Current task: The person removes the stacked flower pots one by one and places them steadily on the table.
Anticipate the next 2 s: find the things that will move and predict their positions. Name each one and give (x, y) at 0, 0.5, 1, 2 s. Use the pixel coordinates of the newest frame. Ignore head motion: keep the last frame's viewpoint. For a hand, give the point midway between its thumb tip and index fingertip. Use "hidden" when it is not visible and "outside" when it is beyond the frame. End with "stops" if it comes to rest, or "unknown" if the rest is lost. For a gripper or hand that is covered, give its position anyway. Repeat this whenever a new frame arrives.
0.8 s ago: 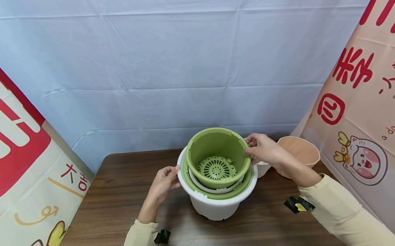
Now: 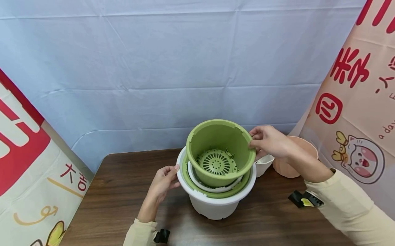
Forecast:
small green plastic flower pot: (220, 152) (222, 148) (230, 142) hidden
right hand: (252, 142) (255, 137) (264, 130) unknown

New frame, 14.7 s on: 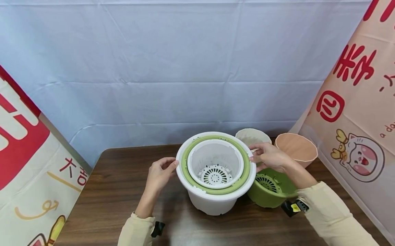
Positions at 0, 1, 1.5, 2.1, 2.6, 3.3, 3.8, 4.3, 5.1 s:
left hand: (182, 160) (185, 155) (187, 156) (187, 158) (189, 163) (189, 167) (194, 161) (191, 153) (194, 152)

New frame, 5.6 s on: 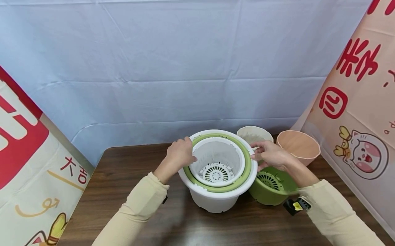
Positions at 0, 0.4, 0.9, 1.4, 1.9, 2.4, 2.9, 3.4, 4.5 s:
left hand: (196, 152) (197, 152) (197, 155) (198, 158) (197, 159) (197, 159) (195, 155) (195, 156) (191, 158)

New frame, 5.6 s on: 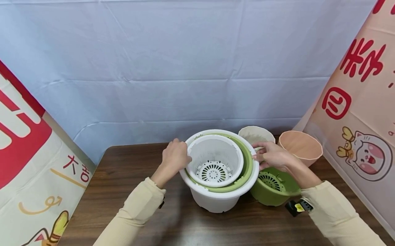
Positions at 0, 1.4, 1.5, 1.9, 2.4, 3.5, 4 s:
small white slotted flower pot: (214, 161) (214, 158) (214, 158) (214, 158) (213, 157) (213, 156) (211, 151)
left hand: (192, 158) (189, 155) (189, 155) (189, 155) (191, 154) (191, 150) (189, 147)

